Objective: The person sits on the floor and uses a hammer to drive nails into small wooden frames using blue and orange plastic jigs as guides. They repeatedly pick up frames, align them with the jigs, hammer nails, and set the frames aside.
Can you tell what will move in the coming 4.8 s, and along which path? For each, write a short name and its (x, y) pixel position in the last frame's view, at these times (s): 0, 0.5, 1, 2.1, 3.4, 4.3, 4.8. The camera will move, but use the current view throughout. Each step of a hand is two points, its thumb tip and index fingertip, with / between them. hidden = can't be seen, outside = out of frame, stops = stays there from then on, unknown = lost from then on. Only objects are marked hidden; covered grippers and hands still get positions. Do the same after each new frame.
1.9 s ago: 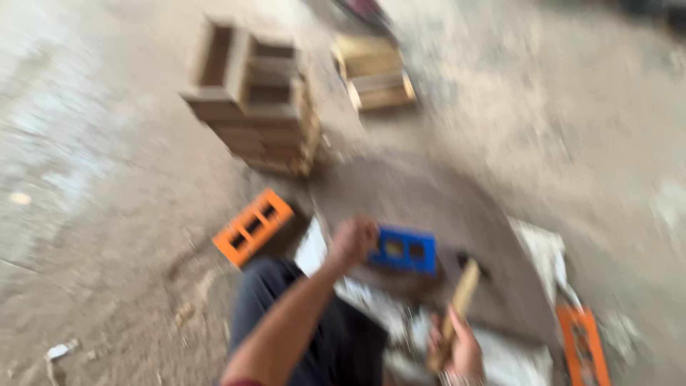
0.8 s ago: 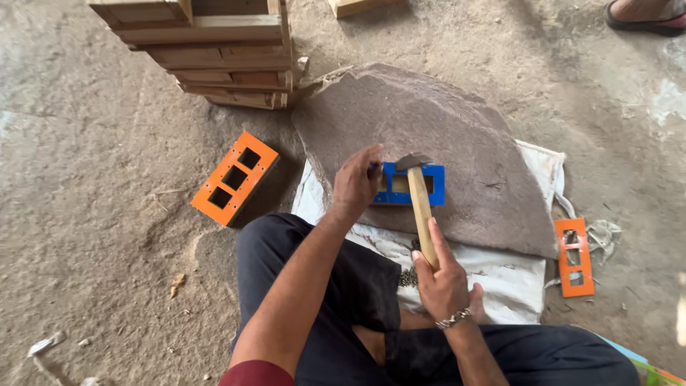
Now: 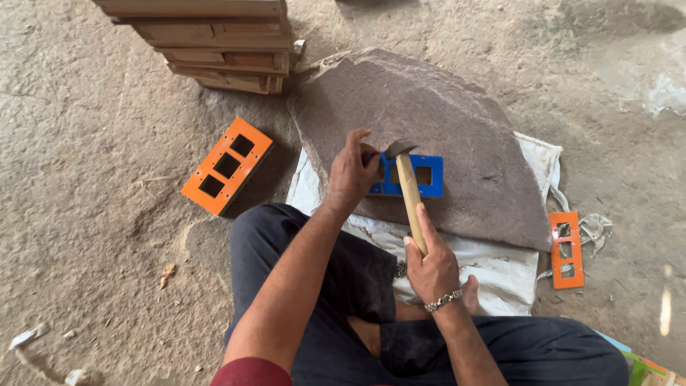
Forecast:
hammer with wooden handle: (409, 190) (634, 257) (440, 175) (401, 261) (432, 207) outside (449, 29)
wooden frame with blue plate: (403, 176) (403, 176) (403, 176) (539, 254) hidden hidden hidden
pinkish wooden frame: outside outside outside outside outside outside (412, 36)
yellowish wooden frame: outside outside outside outside outside outside (367, 7)
left hand: (375, 158)/(366, 132) (363, 154)/(359, 132) (363, 154)/(359, 142) (489, 271)/(510, 224) (381, 171)/(379, 164) (416, 163)/(418, 160) (420, 162)/(413, 155)
right hand: (406, 242)/(421, 205) (529, 260)/(562, 239) (417, 233)/(439, 207) (413, 242)/(430, 230) (422, 240)/(439, 214) outside (473, 66)/(471, 46)

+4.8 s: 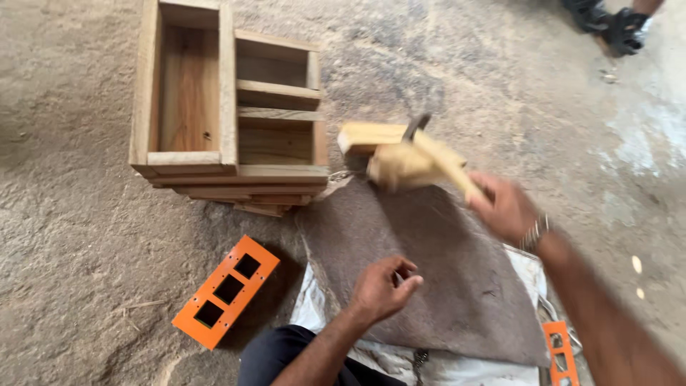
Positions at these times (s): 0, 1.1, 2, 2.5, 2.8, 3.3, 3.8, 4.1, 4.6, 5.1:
hammer with wooden handle: (444, 161) (511, 351) (483, 342) (494, 364) (497, 365) (501, 367) (476, 361) (466, 354) (473, 365) (473, 365)
open wooden frame: hidden (401, 290) (400, 309) (400, 309) (400, 309) (400, 309) (400, 309) (400, 309) (400, 309) (384, 307)
pinkish wooden frame: (413, 166) (411, 188) stops
yellowish wooden frame: (371, 137) (384, 154) stops
stack of orange and blue plates: hidden hidden hidden (219, 299) (228, 283) (236, 276) (247, 290) stops
orange three-hole plate: hidden hidden hidden hidden hidden (228, 266) (254, 253) (330, 271) (395, 305) (383, 302)
left hand: (422, 282)/(413, 273) (376, 318)/(392, 274) unknown
right hand: (468, 196)/(463, 177) (472, 352)/(467, 352) (458, 326)/(452, 328) (464, 357)/(463, 358) (464, 365)/(463, 364) (455, 375)/(457, 369) (433, 369)/(432, 358) (424, 363)/(425, 356) (436, 347)/(463, 320) (401, 333)/(435, 283)

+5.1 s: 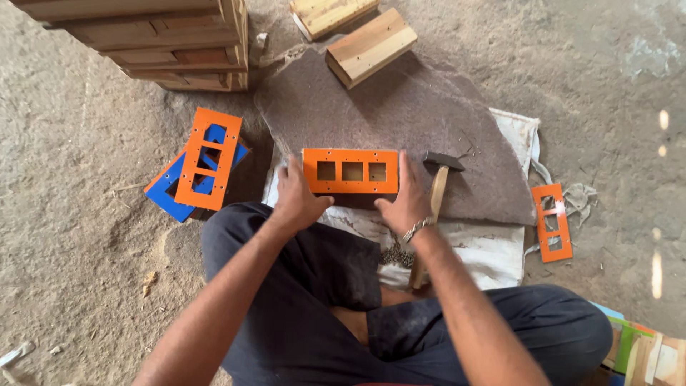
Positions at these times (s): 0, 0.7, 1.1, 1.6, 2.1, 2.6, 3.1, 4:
left hand: (331, 200)/(293, 156) (317, 185)/(303, 129) (331, 187)/(312, 162) (335, 188)/(318, 163) (391, 256)/(392, 244) (398, 250)/(397, 251) (360, 143)/(358, 136) (376, 150)/(378, 146)
right hand: (377, 202)/(407, 149) (386, 189)/(396, 119) (372, 192)/(416, 141) (370, 187)/(414, 137) (402, 242)/(446, 216) (419, 233)/(426, 213) (412, 233)/(420, 215) (422, 228)/(430, 208)

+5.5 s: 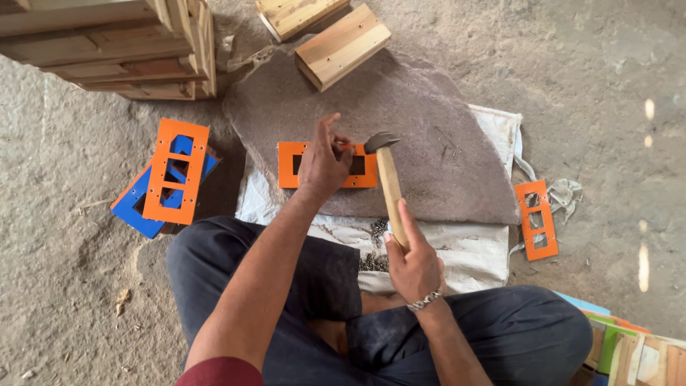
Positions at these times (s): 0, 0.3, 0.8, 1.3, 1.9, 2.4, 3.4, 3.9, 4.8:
hammer with wooden handle: (390, 191) (626, 264) (424, 171) (431, 209) (436, 216) (435, 218) (436, 219) (413, 211) (366, 184)
open wooden frame: (327, 166) (327, 166) (327, 166) (327, 166) (353, 163) stops
orange three-hole plate: (327, 165) (327, 165) (327, 165) (327, 165) (354, 160) stops
left hand: (346, 150)/(334, 119) (338, 142)/(333, 120) (341, 143)/(338, 126) (329, 154)/(323, 115) (313, 184)/(318, 121) (378, 263)/(378, 254) (319, 142)/(322, 136) (332, 144)/(335, 143) (335, 143)/(324, 117)
right hand: (389, 232)/(407, 195) (575, 260)/(665, 232) (397, 221)/(419, 194) (415, 246)/(443, 210) (421, 235)/(441, 211) (423, 232)/(438, 209) (421, 241)/(444, 214) (400, 256)/(425, 220) (372, 229)/(382, 189)

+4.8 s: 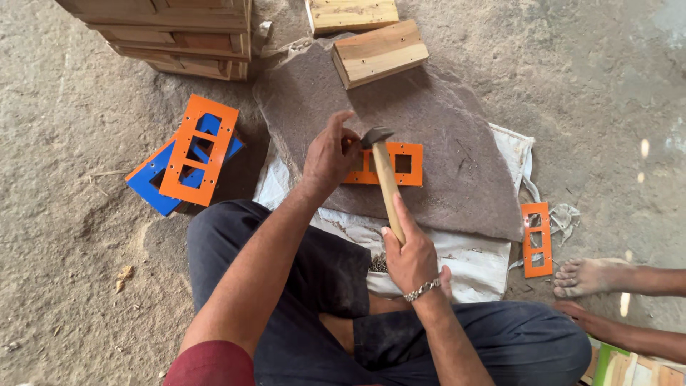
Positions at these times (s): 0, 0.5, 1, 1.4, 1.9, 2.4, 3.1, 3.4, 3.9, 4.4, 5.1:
hammer with wooden handle: (387, 184) (395, 189) (404, 190) (439, 207) (437, 217) (433, 220) (433, 204) (439, 226) (425, 202) (423, 207) (428, 214)
open wooden frame: (375, 165) (375, 165) (375, 165) (379, 164) (370, 172) (372, 158) (375, 159) (350, 152) stops
orange three-hole plate: (375, 163) (375, 163) (375, 163) (379, 161) (373, 170) (372, 160) (376, 168) (350, 150) stops
left hand: (355, 142)/(350, 115) (353, 144)/(344, 111) (341, 141)/(340, 120) (364, 167)/(365, 126) (369, 229)/(365, 188) (357, 174)/(372, 138) (365, 186)/(365, 136) (385, 201)/(389, 181) (373, 262)/(371, 261) (378, 270)/(370, 259) (376, 251)/(377, 245)
right hand: (385, 230)/(402, 192) (392, 234)/(410, 197) (407, 224)/(441, 187) (421, 249)/(451, 217) (417, 246)/(444, 219) (414, 243)/(441, 218) (419, 248)/(445, 210) (421, 249)/(446, 219) (407, 236)/(430, 205) (407, 237)/(431, 206) (411, 237)/(436, 207)

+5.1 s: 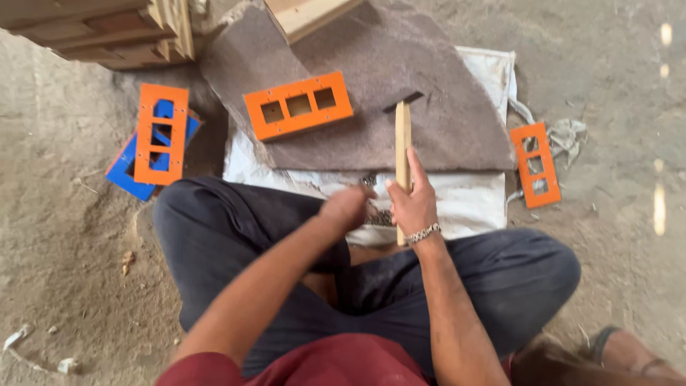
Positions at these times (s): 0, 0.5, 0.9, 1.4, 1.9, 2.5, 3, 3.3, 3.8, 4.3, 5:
hammer with wooden handle: (403, 155) (401, 154) (401, 152) (394, 143) (368, 127) (365, 115) (474, 76) (348, 116) (424, 158) (430, 161) (415, 157)
left hand: (368, 207)/(369, 201) (369, 193)/(370, 193) (313, 86)/(312, 82) (320, 87)/(320, 82) (324, 88)/(327, 82) (325, 87)/(306, 58) (309, 87)/(299, 58) (310, 88)/(304, 69) (305, 111)/(286, 61) (340, 140)/(346, 95) (371, 213)/(368, 206)
right hand: (388, 183)/(412, 148) (387, 184)/(409, 148) (385, 185)/(408, 149) (381, 186)/(405, 147) (369, 178)/(382, 136) (364, 166)/(374, 124) (421, 138)/(441, 105) (359, 150)/(367, 118) (405, 195)/(434, 159) (412, 178)/(437, 157) (399, 173)/(422, 152)

